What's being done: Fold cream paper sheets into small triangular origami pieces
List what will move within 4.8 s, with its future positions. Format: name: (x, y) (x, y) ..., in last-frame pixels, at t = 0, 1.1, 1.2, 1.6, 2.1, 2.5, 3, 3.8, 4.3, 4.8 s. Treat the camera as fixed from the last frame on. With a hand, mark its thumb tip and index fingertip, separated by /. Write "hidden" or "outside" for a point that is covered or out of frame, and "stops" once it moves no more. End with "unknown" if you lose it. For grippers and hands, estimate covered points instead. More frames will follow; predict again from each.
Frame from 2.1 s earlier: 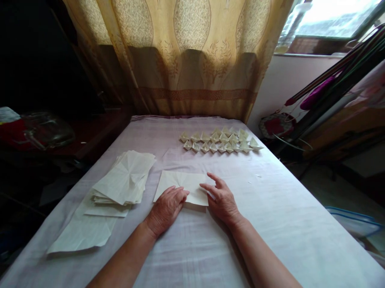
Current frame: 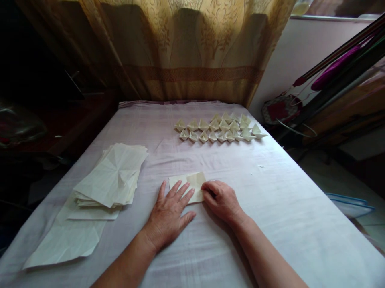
right hand: (207, 191)/(203, 192) (205, 187)/(202, 190) (205, 187)/(202, 190) (204, 187)/(202, 190) (204, 187)/(202, 189) (204, 187)/(202, 189) (204, 187)/(201, 189) (197, 191)/(201, 191) (195, 194)/(200, 190) (211, 195)/(210, 189)

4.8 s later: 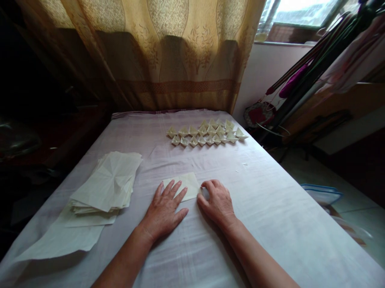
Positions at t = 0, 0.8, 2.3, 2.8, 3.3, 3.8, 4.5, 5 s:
left hand: (185, 210)/(188, 189) (184, 212)/(192, 197) (176, 198)/(173, 206) (170, 197)/(176, 191) (175, 198)/(174, 203) (175, 197)/(182, 188) (185, 213)/(189, 195) (184, 214)/(189, 195)
right hand: (202, 193)/(201, 188) (199, 199)/(192, 197) (187, 201)/(182, 200) (203, 198)/(194, 195) (197, 194)/(194, 196) (194, 188)/(195, 194) (195, 186)/(196, 190) (195, 185)/(193, 182)

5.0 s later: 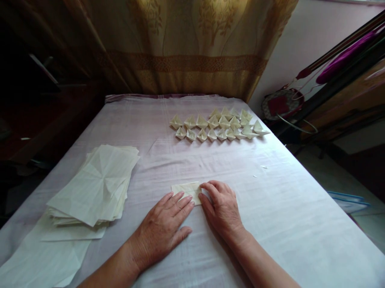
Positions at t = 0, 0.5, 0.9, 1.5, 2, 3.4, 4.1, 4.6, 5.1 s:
left hand: (188, 229)/(195, 206) (187, 228)/(194, 206) (187, 228)/(195, 205) (188, 227)/(195, 204) (188, 228)/(195, 204) (187, 225)/(193, 205) (190, 227)/(196, 206) (167, 232)/(176, 210) (168, 233)/(177, 210)
right hand: (203, 193)/(200, 188) (202, 194)/(197, 188) (201, 195)/(197, 186) (200, 196)/(195, 186) (198, 198)/(196, 182) (203, 195)/(197, 184) (205, 211)/(198, 196) (205, 212)/(199, 197) (190, 214)/(188, 188)

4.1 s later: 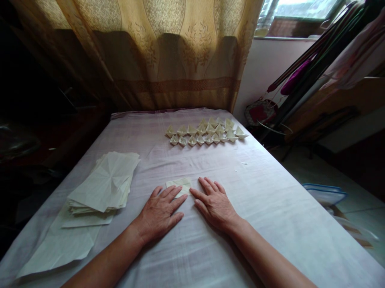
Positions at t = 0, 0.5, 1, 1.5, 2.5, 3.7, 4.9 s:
cream paper sheet: (179, 188) (179, 188) (179, 188) (179, 188) (182, 187) (178, 198) (175, 191)
left hand: (182, 214)/(187, 197) (163, 218)/(170, 200) (165, 220)/(171, 200) (167, 216)/(171, 200) (180, 203)/(176, 200) (168, 210)/(173, 206) (178, 213)/(181, 197)
right hand: (195, 200)/(190, 190) (195, 201)/(190, 190) (182, 203)/(181, 183) (189, 196)/(189, 178) (193, 184)/(187, 176) (188, 206)/(180, 202) (183, 191)/(185, 196)

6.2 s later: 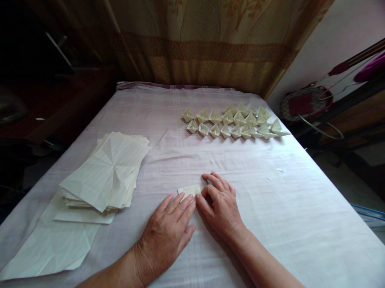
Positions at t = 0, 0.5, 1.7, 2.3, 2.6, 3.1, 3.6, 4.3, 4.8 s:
left hand: (194, 224)/(198, 203) (194, 224)/(198, 204) (179, 221)/(186, 208) (175, 214)/(181, 208) (175, 209)/(181, 208) (179, 205)/(178, 209) (178, 203)/(177, 209) (177, 202)/(176, 202) (196, 226)/(197, 198)

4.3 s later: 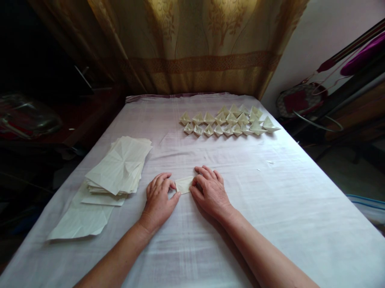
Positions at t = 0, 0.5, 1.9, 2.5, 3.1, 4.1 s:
left hand: (175, 191)/(174, 190) (191, 210)/(192, 187) (179, 212)/(183, 192) (174, 207)/(181, 194) (173, 204)/(181, 194) (176, 207)/(182, 194)
right hand: (193, 186)/(192, 187) (192, 186)/(192, 187) (183, 212)/(182, 185) (189, 202)/(191, 184) (185, 197)/(188, 178) (190, 203)/(193, 183)

